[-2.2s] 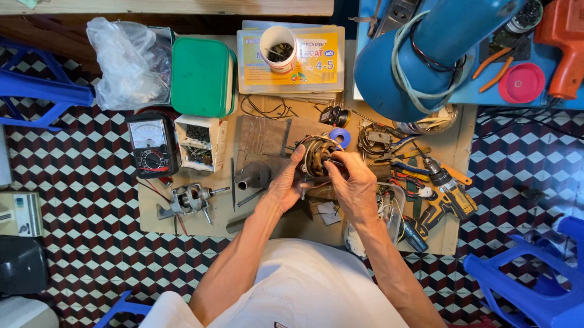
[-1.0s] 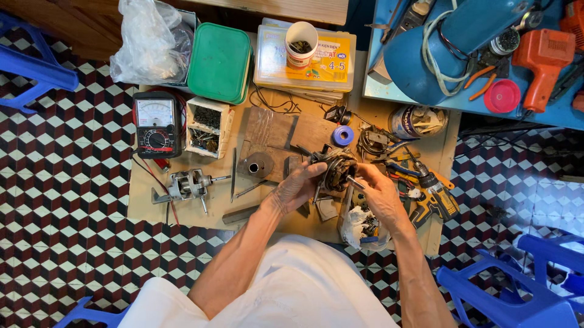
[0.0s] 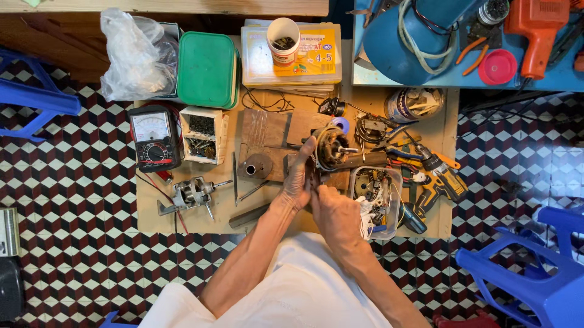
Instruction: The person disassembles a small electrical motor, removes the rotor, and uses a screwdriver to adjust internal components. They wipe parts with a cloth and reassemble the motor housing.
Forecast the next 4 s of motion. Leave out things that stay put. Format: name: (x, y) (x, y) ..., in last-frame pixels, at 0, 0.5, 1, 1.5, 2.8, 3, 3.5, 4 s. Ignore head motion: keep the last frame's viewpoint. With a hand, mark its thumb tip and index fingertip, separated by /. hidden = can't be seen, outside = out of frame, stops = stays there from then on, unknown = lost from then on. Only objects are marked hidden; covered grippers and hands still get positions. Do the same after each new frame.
electric motor with exposed windings and shaft: (328, 149) (271, 125) (269, 139) (287, 135) (316, 126) (318, 125) (334, 128) (329, 131)
round metal motor end cover: (370, 131) (370, 131) (370, 131) (373, 114) (372, 115) (386, 124) (379, 135) (372, 139)
left hand: (310, 140)/(326, 143) (239, 109)/(279, 111) (237, 121)/(277, 119) (259, 117)/(292, 118) (290, 116)/(307, 121) (297, 115)/(315, 120) (329, 117)/(333, 122) (336, 126)/(323, 122)
right hand: (313, 194)/(320, 197) (363, 200)/(371, 184) (399, 133)/(404, 124) (357, 117)/(386, 114) (362, 112)/(384, 116) (376, 123)/(403, 114) (401, 138)/(390, 120) (395, 142)/(380, 124)

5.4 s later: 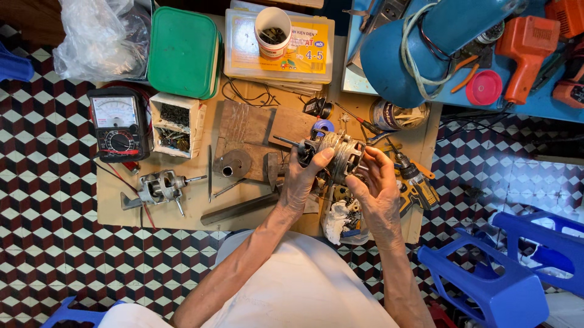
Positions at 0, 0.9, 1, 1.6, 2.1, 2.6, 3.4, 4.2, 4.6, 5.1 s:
left hand: (328, 157)/(320, 142) (334, 165)/(321, 141) (334, 166)/(322, 142) (332, 163)/(323, 140) (333, 165)/(318, 136) (327, 166)/(316, 138) (311, 157)/(319, 143) (327, 177)/(316, 141) (322, 171)/(317, 142) (316, 153)/(323, 149)
right hand: (348, 179)/(367, 150) (354, 186)/(366, 154) (355, 185)/(367, 153) (355, 181)/(369, 150) (357, 179)/(366, 149) (351, 181)/(364, 152) (356, 180)/(364, 154) (364, 175)/(360, 153) (359, 173)/(363, 154) (329, 174)/(354, 148)

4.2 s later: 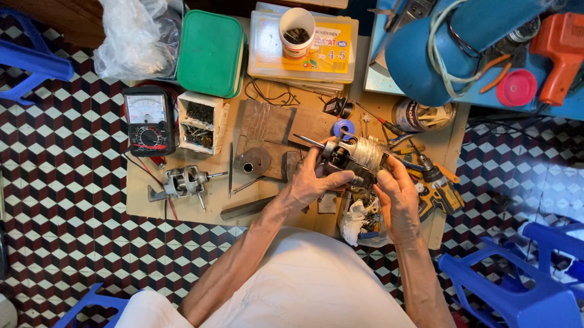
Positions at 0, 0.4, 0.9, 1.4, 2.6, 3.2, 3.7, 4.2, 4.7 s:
electric motor with exposed windings and shaft: (353, 158) (354, 157) (342, 153) (343, 152) (329, 145) stops
round metal motor end cover: (378, 163) (369, 162) (353, 158) (358, 157) (393, 161) (374, 129) stops
left hand: (347, 176)/(337, 140) (342, 169)/(338, 141) (336, 152)/(344, 148) (335, 151)/(339, 146) (323, 155)/(325, 137) (310, 144)/(320, 140) (317, 149)/(318, 134) stops
right hand: (384, 175)/(381, 154) (379, 173)/(384, 154) (349, 173)/(375, 148) (357, 169)/(382, 153) (406, 167)/(417, 154) (381, 139)/(385, 127) (344, 153)/(351, 137) (344, 153)/(348, 140) (346, 154)/(348, 144)

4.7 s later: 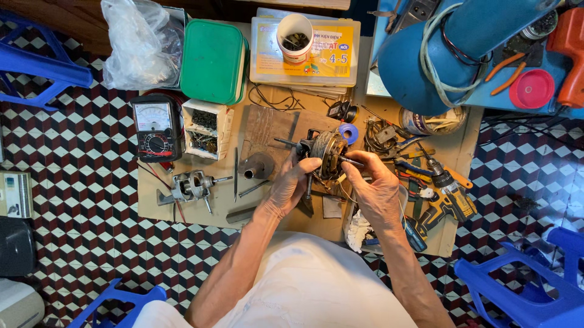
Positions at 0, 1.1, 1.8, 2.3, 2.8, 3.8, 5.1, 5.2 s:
electric motor with exposed windings and shaft: (325, 154) (322, 165) (321, 163) (315, 167) (308, 181) (317, 173) (322, 178) (322, 178)
left hand: (316, 162)/(316, 144) (295, 145)/(314, 145) (293, 144)/(303, 137) (282, 154)/(298, 150) (278, 164)/(298, 164) (285, 157)/(308, 157) (286, 157)/(315, 151) (286, 157)/(315, 151)
right hand: (344, 167)/(347, 155) (343, 185)/(350, 175) (354, 191)/(359, 179) (406, 140)/(407, 136) (408, 84)/(416, 83) (376, 181)/(366, 178) (344, 198)/(348, 190) (345, 198)/(348, 190)

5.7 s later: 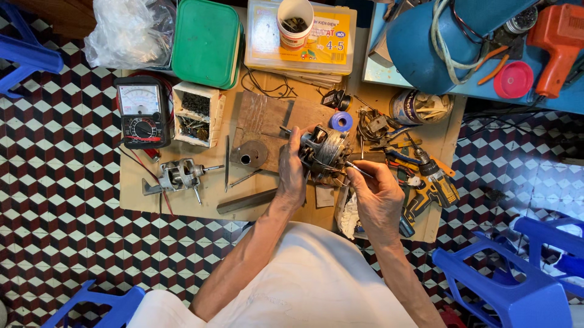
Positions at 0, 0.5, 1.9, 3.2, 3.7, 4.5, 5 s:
electric motor with exposed windings and shaft: (326, 152) (323, 151) (319, 150) (299, 160) (315, 187) (293, 175) (287, 159)
left hand: (291, 133)/(319, 128) (290, 136)/(315, 132) (282, 135)/(306, 129) (276, 140)/(295, 141) (287, 171)/(308, 170) (266, 159)/(288, 160) (258, 140)/(279, 138)
right hand: (350, 173)/(355, 165) (348, 172)/(354, 162) (359, 167)/(353, 158) (424, 160)/(421, 156) (435, 144)/(432, 134) (402, 118)/(398, 117) (352, 133)/(351, 132)

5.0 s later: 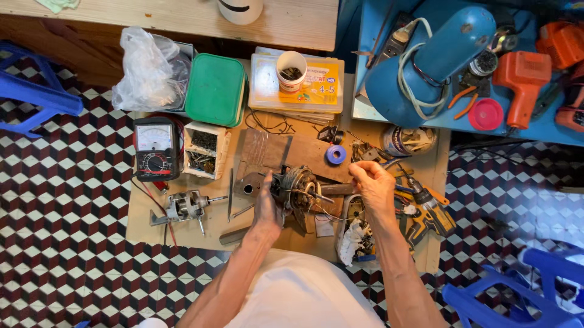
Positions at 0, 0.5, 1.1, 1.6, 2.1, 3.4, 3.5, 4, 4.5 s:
electric motor with exposed windings and shaft: (297, 190) (292, 206) (294, 210) (302, 188) (326, 184) (333, 182) stops
left hand: (271, 173)/(289, 172) (264, 193)/(279, 192) (267, 199)/(283, 199) (271, 175)/(287, 171) (295, 165)/(318, 161) (302, 159)/(326, 158) stops
right hand: (353, 166)/(352, 165) (332, 157)/(334, 160) (315, 161)/(311, 161) (364, 168)/(354, 168) (352, 200)/(352, 191) (363, 196)/(358, 195) (362, 196)/(358, 195) (362, 197)/(361, 195) (358, 195)/(367, 187)

